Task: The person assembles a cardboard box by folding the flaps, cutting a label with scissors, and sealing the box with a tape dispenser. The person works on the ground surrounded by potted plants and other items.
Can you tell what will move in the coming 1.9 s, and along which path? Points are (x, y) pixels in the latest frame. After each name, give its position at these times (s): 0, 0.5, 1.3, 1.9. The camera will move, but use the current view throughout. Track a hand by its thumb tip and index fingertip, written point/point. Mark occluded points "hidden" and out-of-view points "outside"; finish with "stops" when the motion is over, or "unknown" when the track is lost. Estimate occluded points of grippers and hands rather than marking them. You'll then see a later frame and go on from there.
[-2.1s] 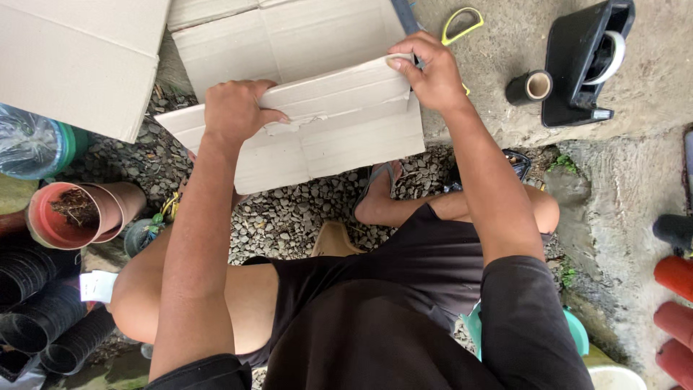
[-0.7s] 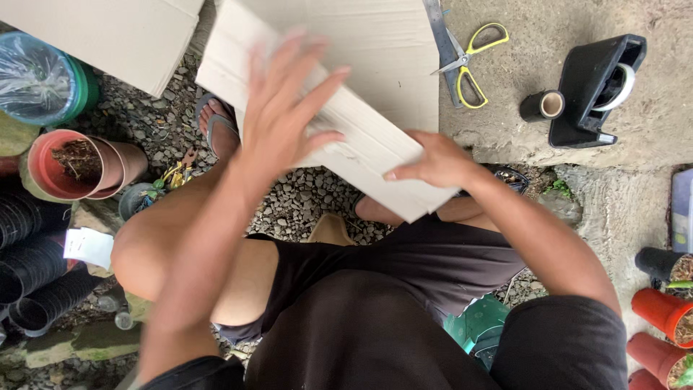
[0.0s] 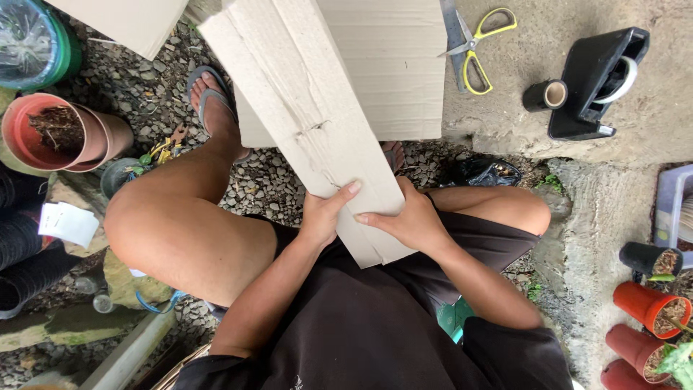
folded cardboard sleeve: (310, 121) (273, 74) (277, 104) outside
left hand: (356, 186)/(348, 162) (265, 69)/(289, 52) (229, 82)/(265, 37) (345, 89)/(337, 75)
right hand: (363, 220)/(386, 187) (414, 257)/(440, 129) (379, 232)/(389, 196) (413, 133)/(421, 118)

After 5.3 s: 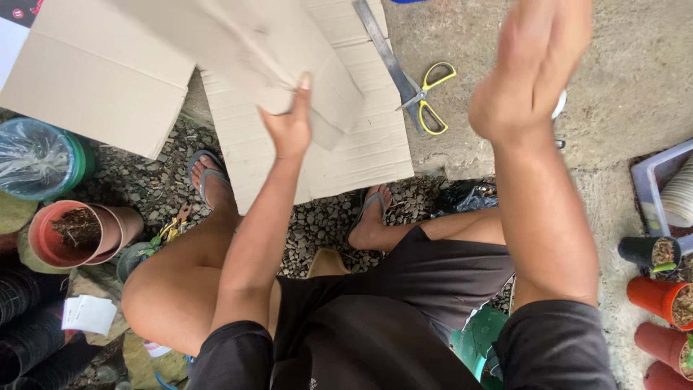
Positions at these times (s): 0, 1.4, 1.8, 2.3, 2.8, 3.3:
folded cardboard sleeve: (254, 43) (286, 123) (343, 115) (267, 123) (276, 123) (276, 122)
left hand: (309, 83)/(284, 64) (307, 144)/(300, 138) (328, 148)/(319, 132) (308, 142)/(295, 138) (312, 127)/(308, 129) (318, 137)/(315, 164)

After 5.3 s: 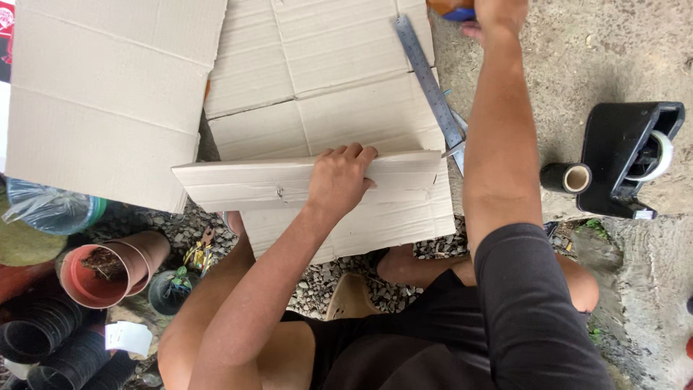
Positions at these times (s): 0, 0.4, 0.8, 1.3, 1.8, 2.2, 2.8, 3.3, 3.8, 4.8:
folded cardboard sleeve: (303, 182) (299, 187) (296, 187) (293, 186) (294, 188) (293, 188) (291, 191) stops
blue and orange packing tape dispenser: (453, 9) (536, 82) (474, 222) (415, 212) (444, 210) (418, 229) (423, 251) (430, 211) (416, 226) (412, 210)
left hand: (371, 187)/(367, 157) (373, 190)/(365, 161) (373, 190)/(405, 159) (371, 189)/(394, 176) (373, 189)/(399, 156) (372, 194)/(397, 172) (374, 195)/(394, 163) (374, 194)/(397, 165) (374, 193)/(393, 163) (374, 195)/(397, 170)
right hand: outside (580, 80)/(573, 61) (476, 256)/(492, 207) (401, 238)/(433, 210) (427, 230)/(463, 210) (432, 260)/(447, 215) (463, 275)/(440, 224) (421, 237)/(447, 213) (402, 245)/(436, 226) (393, 225)/(431, 213)

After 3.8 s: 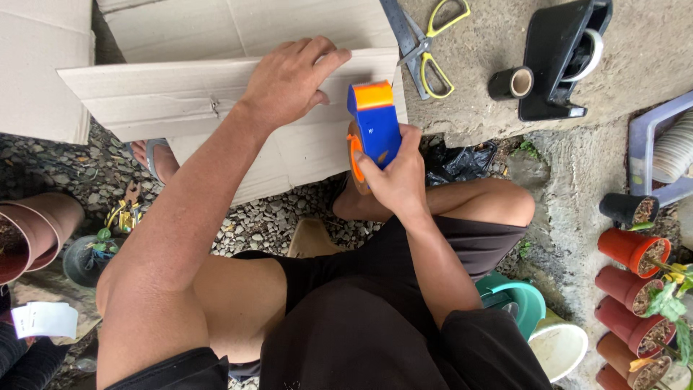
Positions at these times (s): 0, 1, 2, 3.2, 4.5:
blue and orange packing tape dispenser: (372, 130) (368, 112) (372, 136) (367, 129) (373, 106)
left hand: (324, 101)/(343, 57) (325, 104)/(348, 67) (324, 102)/(347, 65) (322, 100)/(351, 65) (325, 92)/(341, 30)
right hand: (359, 152)/(393, 128) (349, 129)/(387, 115) (358, 148)/(391, 135) (352, 140)/(386, 131) (365, 125)/(396, 105)

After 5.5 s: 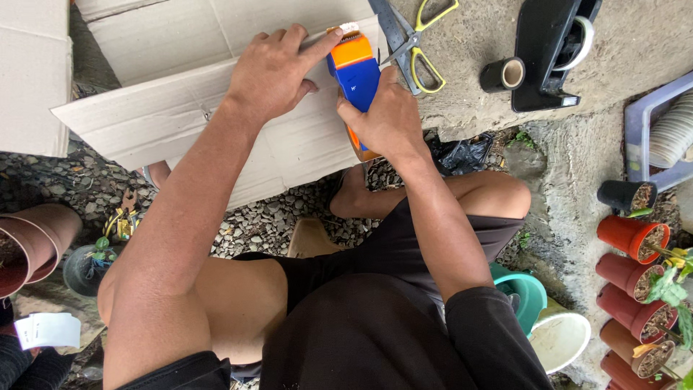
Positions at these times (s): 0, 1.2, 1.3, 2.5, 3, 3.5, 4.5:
folded cardboard sleeve: (219, 102) (218, 101) (219, 102) (221, 102) (222, 102) (220, 98) (212, 85)
blue and orange packing tape dispenser: (356, 87) (362, 131) (362, 128) (358, 121) stops
left hand: (311, 91)/(336, 32) (310, 88)/(332, 63) (308, 86)/(332, 58) (316, 99)/(344, 66) (318, 117)/(345, 64) (308, 120)/(344, 63) (308, 111)/(334, 54)
right hand: (341, 101)/(380, 85) (348, 136)/(384, 123) (347, 135)/(384, 121) (342, 126)/(381, 111) (343, 124)/(381, 110) (345, 125)/(381, 110) (347, 130)/(383, 112)

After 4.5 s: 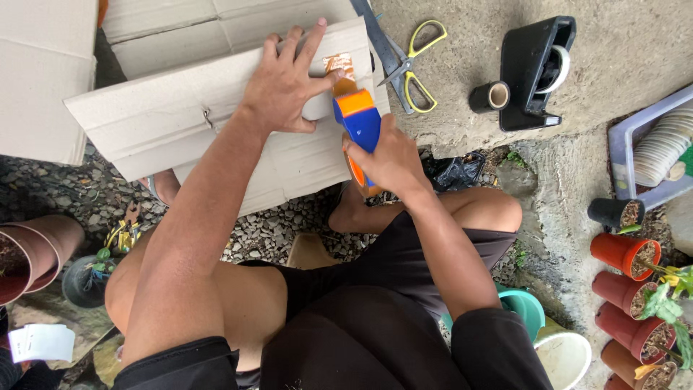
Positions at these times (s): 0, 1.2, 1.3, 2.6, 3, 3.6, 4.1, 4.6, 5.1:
folded cardboard sleeve: (222, 102) (219, 99) (219, 98) (222, 91) (219, 92) (242, 121) (241, 121) (249, 122) (250, 117)
blue and orange packing tape dispenser: (360, 132) (356, 153) (356, 150) (442, 63) stops
left hand: (310, 127)/(335, 77) (306, 128)/(334, 77) (304, 125)/(332, 74) (302, 121)/(333, 69) (304, 118)/(332, 68) (319, 158)/(358, 119) (321, 164)/(351, 126) (252, 116)/(222, 66) (241, 128)/(213, 101)
right hand: (346, 144)/(380, 128) (344, 159)/(369, 139) (343, 154)/(369, 135) (404, 79)/(436, 38) (345, 104)/(339, 75) (371, 124)/(386, 65) (360, 132)/(360, 91) (361, 121)/(346, 82) (326, 70)/(304, 33)

